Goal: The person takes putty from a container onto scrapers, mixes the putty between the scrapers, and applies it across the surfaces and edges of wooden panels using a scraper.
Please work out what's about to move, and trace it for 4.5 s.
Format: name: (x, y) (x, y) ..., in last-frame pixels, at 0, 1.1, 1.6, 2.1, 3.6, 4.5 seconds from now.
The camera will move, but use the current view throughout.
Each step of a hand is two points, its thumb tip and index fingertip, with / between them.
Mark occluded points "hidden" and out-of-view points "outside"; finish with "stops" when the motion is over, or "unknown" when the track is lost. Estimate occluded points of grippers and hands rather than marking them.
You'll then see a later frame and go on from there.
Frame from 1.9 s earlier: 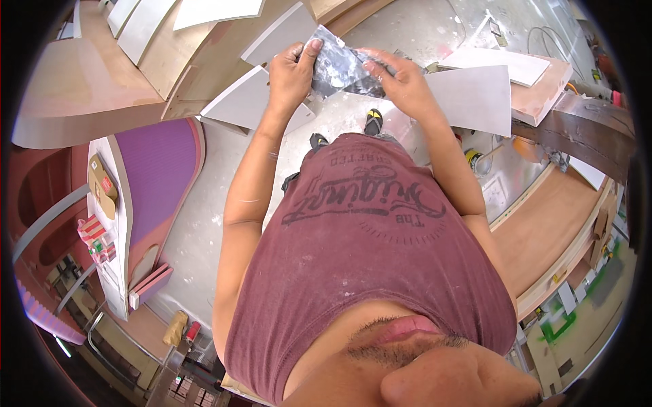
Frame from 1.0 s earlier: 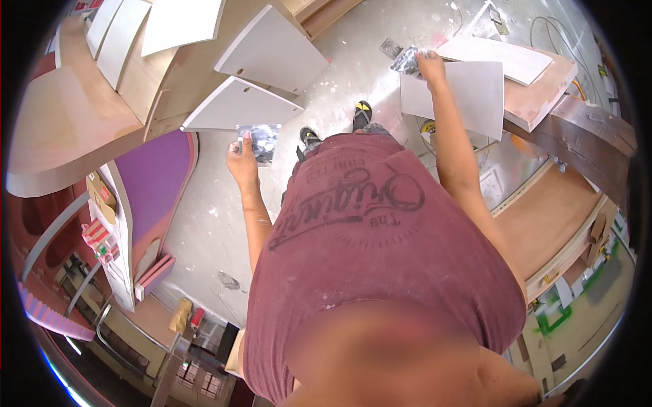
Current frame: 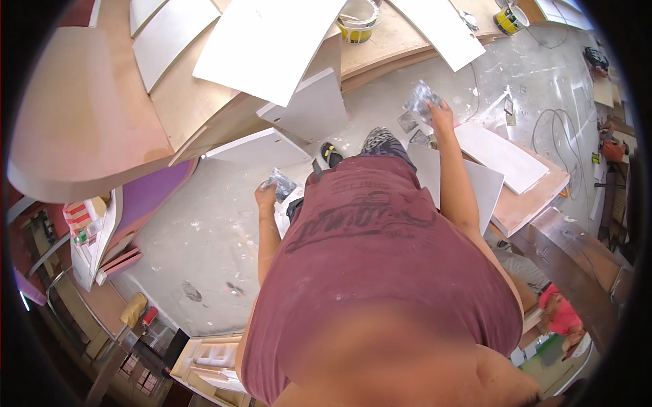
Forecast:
putty-stained metal scraper blade: (279, 185) (350, 234) (323, 166) (374, 2) outside outside
gray metal scraper blade: (423, 102) (352, 27) (364, 1) outside outside outside
left hand: (276, 182)/(274, 179) (343, 232)/(340, 232) (313, 167)/(308, 172) (359, 2)/(347, 1) outside outside
right hand: (425, 102)/(428, 97) (355, 25)/(355, 26) outside outside outside outside

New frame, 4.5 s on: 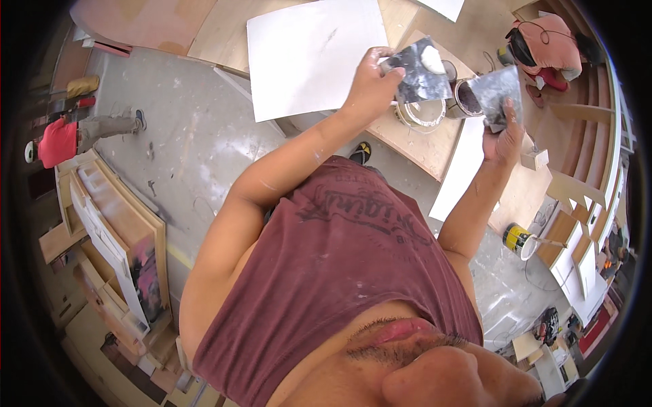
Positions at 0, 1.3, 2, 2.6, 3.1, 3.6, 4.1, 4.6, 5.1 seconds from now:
putty-stained metal scraper blade: (418, 72) (235, 124) (235, 124) (238, 124) (238, 121) (237, 129) (237, 122) (232, 122) (232, 128)
gray metal scraper blade: (496, 95) hidden hidden (324, 20) (318, 58) (330, 63) (342, 68) (354, 74) (353, 84)
left hand: (402, 72)/(397, 58) (214, 130)/(221, 122) (216, 131)/(221, 122) (218, 130)/(223, 123) (216, 128)/(222, 120) (217, 134)/(223, 127) (216, 129)/(222, 122) (211, 127)/(217, 118) (212, 135)/(217, 126)
right hand: (509, 102)/(509, 95) outside (339, 1)/outside (339, 23)/(326, 18) (346, 70)/(316, 57) outside (358, 22)/(339, 13) (373, 83)/(350, 71) outside

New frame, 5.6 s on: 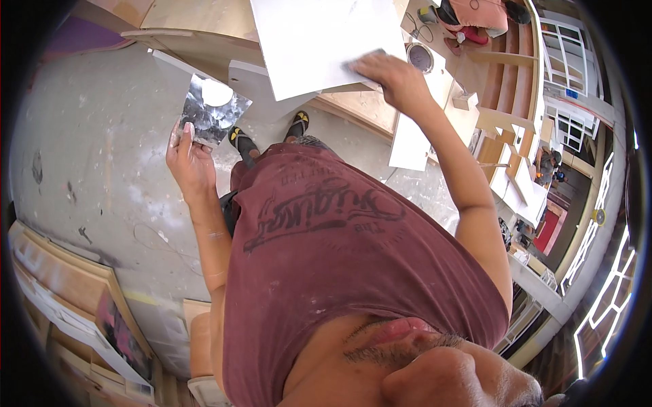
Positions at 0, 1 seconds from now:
right hand: (385, 72)/(355, 63) outside

